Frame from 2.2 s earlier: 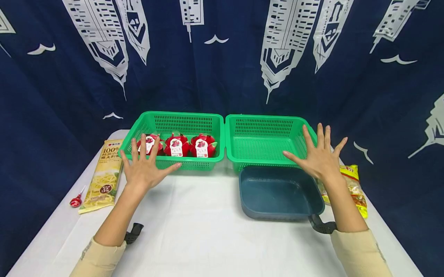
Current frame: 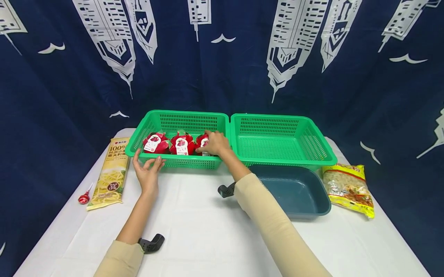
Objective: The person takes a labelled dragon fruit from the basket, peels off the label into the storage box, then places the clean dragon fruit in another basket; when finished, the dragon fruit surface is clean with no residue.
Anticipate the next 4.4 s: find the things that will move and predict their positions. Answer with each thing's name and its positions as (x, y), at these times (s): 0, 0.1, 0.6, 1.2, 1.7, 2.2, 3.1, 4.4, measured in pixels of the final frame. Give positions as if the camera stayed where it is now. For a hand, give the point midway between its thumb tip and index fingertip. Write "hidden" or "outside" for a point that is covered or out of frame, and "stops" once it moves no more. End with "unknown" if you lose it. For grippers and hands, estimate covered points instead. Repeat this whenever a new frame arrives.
red dragon fruit: (205, 144) (205, 144) (209, 139) (207, 206) (200, 209) (206, 199) (201, 194) (197, 190)
white fruit label: (205, 145) (206, 144) (213, 148) (214, 211) (205, 217) (220, 201) (213, 195) (206, 189)
left hand: (154, 153) (155, 153) (156, 153) (156, 153) (156, 153) (156, 152) (181, 159) (207, 188)
right hand: (205, 139) (206, 138) (208, 135) (204, 204) (204, 203) (222, 200) (216, 195) (218, 184)

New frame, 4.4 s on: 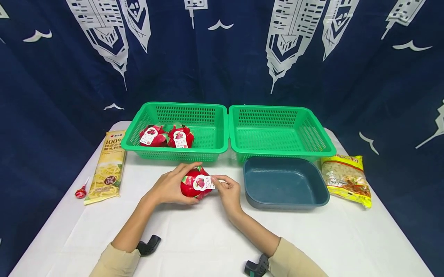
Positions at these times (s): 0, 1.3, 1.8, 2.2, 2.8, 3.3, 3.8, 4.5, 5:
red dragon fruit: (196, 184) (195, 183) (196, 182) (192, 186) (191, 191) (235, 144) (289, 91) (285, 125) (285, 128)
white fruit label: (204, 183) (261, 187) stops
left hand: (205, 182) (204, 180) (204, 180) (197, 183) (191, 187) (232, 143) (291, 93) (288, 121) (286, 125)
right hand: (217, 178) (265, 184) (264, 188) (269, 185) (332, 137) (331, 144) stops

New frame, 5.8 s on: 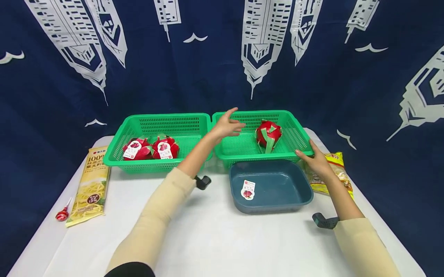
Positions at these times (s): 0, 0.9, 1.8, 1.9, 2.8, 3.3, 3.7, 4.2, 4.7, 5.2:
red dragon fruit: (165, 149) (165, 149) (161, 148) (161, 148) (170, 131) (189, 200) (184, 203) (184, 197) (185, 196) (184, 193)
white fruit label: (164, 151) (164, 151) (161, 150) (162, 148) (171, 137) (194, 208) (191, 207) (195, 195) (194, 194) (191, 192)
left hand: (245, 116) (126, 153) (135, 158) (135, 159) (136, 158) (136, 158) (136, 158) (150, 158) (196, 194) (193, 192)
right hand: (308, 144) (200, 118) (162, 140) (161, 142) (172, 128) (189, 198) (191, 198) (202, 193) (204, 188) (206, 185)

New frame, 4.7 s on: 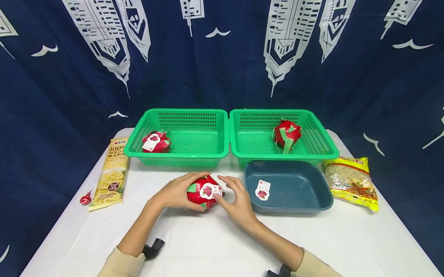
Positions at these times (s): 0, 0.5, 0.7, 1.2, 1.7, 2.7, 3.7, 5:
red dragon fruit: (201, 192) (201, 189) (200, 189) (204, 191) (204, 189) (204, 188) (223, 165) (259, 134)
white fruit label: (211, 192) (208, 189) (208, 188) (213, 197) (281, 192) (276, 190) stops
left hand: (212, 191) (210, 189) (209, 188) (212, 189) (212, 188) (212, 187) (224, 164) (264, 129)
right hand: (221, 186) (223, 183) (221, 183) (233, 188) (286, 179) (280, 190) (319, 140) unknown

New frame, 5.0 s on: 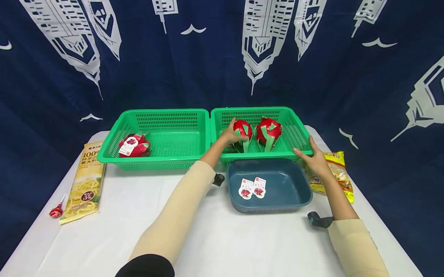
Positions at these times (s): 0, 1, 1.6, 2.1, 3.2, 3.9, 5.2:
red dragon fruit: (134, 147) (134, 147) (134, 147) (130, 147) (133, 117) (183, 211) (177, 208)
white fruit label: (128, 146) (128, 146) (128, 146) (123, 147) (132, 119) (186, 222) (185, 199)
left hand: (245, 128) (108, 148) (123, 155) stops

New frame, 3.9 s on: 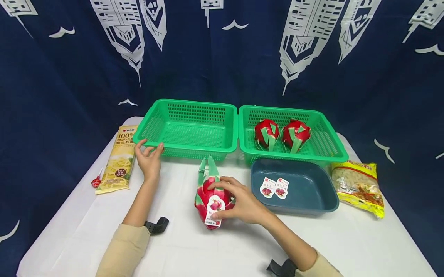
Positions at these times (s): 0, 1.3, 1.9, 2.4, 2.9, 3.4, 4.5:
red dragon fruit: (212, 200) (205, 196) (206, 196) (208, 186) (207, 184) (208, 184) (215, 183)
white fruit label: (215, 210) (213, 190) (213, 189) (214, 187) (213, 186) (214, 186) (297, 191)
right hand: (215, 201) (225, 184) (226, 184) (231, 178) (227, 182) (228, 183) (301, 182)

